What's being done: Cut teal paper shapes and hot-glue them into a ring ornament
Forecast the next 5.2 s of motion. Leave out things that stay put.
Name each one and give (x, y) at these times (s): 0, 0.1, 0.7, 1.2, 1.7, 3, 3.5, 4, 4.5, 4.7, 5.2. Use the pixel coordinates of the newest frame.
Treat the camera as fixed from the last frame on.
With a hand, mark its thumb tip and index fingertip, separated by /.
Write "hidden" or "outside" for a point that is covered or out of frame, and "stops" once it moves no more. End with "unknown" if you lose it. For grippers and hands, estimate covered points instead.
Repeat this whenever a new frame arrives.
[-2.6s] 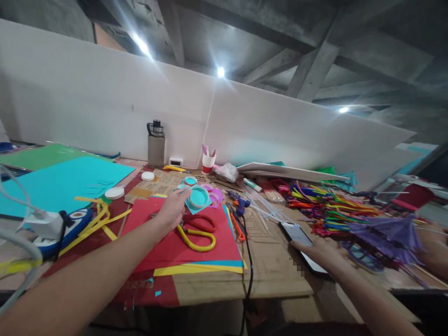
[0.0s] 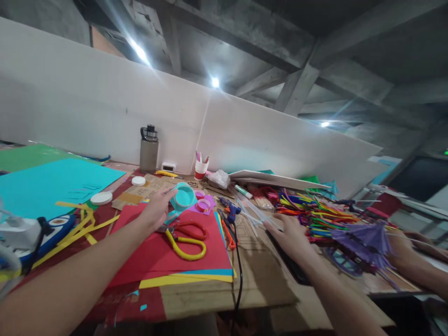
teal paper ring on a teal paper base: (183, 197) (185, 198) (188, 205) (188, 207) (188, 206) (190, 208) (189, 209) (189, 209) (190, 210) (188, 211) (187, 213)
left hand: (180, 190)/(182, 188) (181, 190)/(184, 187) (187, 195)/(191, 194) (188, 198)/(190, 197) (188, 198)/(190, 197) (189, 198)/(192, 200) (189, 198)/(192, 201) (189, 197)/(193, 201) (188, 196)/(192, 201) (189, 197)/(191, 203) (189, 201)/(190, 207)
right hand: (265, 221)/(271, 216) (241, 205)/(240, 203) (196, 206)/(195, 208) (195, 208)/(194, 209) (195, 208)/(195, 210) (198, 205)/(196, 209) (198, 205)/(195, 209) (197, 206)/(196, 211) (197, 206)/(196, 210) (196, 207)/(195, 210) (195, 210)/(194, 212)

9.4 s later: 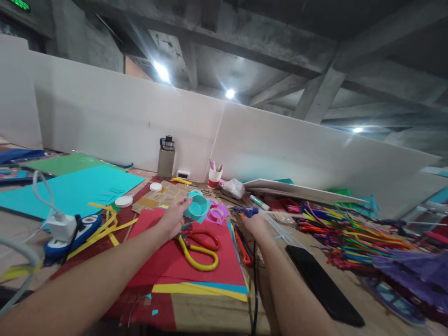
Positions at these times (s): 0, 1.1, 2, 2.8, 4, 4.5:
teal paper ring on a teal paper base: (197, 207) (196, 210) (200, 208) (202, 206) (205, 204) (202, 206)
blue hot glue gun: (247, 213) (222, 205) (222, 207) (220, 209) (226, 206) (221, 208)
left hand: (194, 199)/(195, 201) (192, 197)/(196, 199) (196, 200)/(200, 200) (198, 200)/(204, 200) (202, 205)/(201, 197) (196, 197)/(202, 199)
right hand: (244, 217)/(242, 219) (218, 217)/(216, 206) (217, 215)/(216, 203) (215, 218)/(212, 206) (219, 213)/(217, 206) (216, 216)/(216, 207)

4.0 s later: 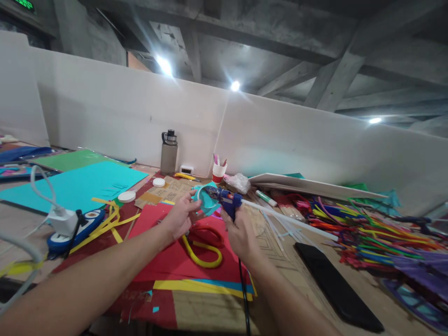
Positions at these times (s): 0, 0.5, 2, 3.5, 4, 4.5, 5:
blue hot glue gun: (229, 202) (224, 203) (226, 202) (253, 216) stops
left hand: (204, 200)/(203, 192) (198, 192)/(204, 194) (202, 197)/(205, 190) (198, 197)/(199, 193) (198, 195)/(200, 190) stops
right hand: (222, 209)/(220, 201) (219, 212)/(218, 202) (221, 211)/(220, 202) (254, 205)/(254, 212) (316, 260)/(344, 263) (313, 269)/(337, 277) (313, 267)/(338, 275)

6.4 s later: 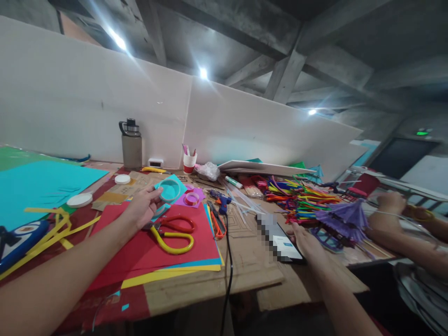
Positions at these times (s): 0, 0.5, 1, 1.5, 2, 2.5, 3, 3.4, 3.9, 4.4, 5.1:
teal paper ring on a teal paper base: (169, 190) (170, 190) (168, 187) (165, 187) (166, 187) (176, 191) (178, 194) (178, 196) stops
left hand: (163, 189)/(164, 187) (163, 190)/(164, 187) (162, 188)/(162, 184) (159, 187)/(159, 185) (160, 188)/(160, 186) (170, 194)/(171, 188) (168, 187)/(173, 185) (168, 187)/(174, 185) (165, 185)/(170, 187) stops
right hand: (293, 222)/(288, 233) (305, 228)/(296, 227) (201, 190)/(196, 193) (115, 251)/(96, 255) (211, 187)/(210, 192) (184, 192)/(186, 187) (183, 196)/(183, 189) (183, 198)/(183, 189) stops

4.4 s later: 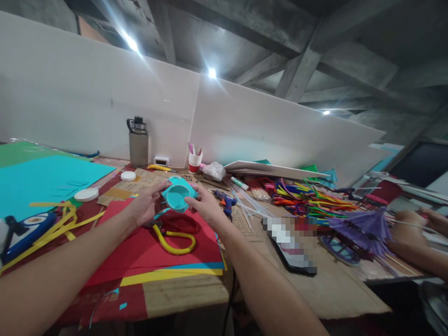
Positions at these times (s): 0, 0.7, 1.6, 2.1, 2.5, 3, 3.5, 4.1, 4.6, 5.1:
teal paper ring on a teal paper base: (178, 195) (178, 195) (181, 196) (161, 178) (168, 181) (169, 183) (173, 186) (171, 187) (170, 187) (164, 183)
blue hot glue gun: (226, 202) (226, 202) (226, 202) (226, 202) (226, 202) (221, 198) (214, 194) (198, 185) (195, 190) (227, 189)
left hand: (168, 183)/(173, 185) (168, 183)/(172, 185) (174, 190)/(179, 189) (152, 174)/(155, 176) (161, 180)/(165, 178) (162, 182)/(166, 179) (165, 185)/(170, 183) (168, 187)/(170, 184) (171, 187)/(170, 184) (164, 184)/(163, 182)
right hand: (184, 198)/(185, 187) (184, 199)/(184, 187) (188, 195)/(189, 188) (202, 184)/(200, 184) (223, 179)/(221, 182) (221, 205)/(225, 207) unknown

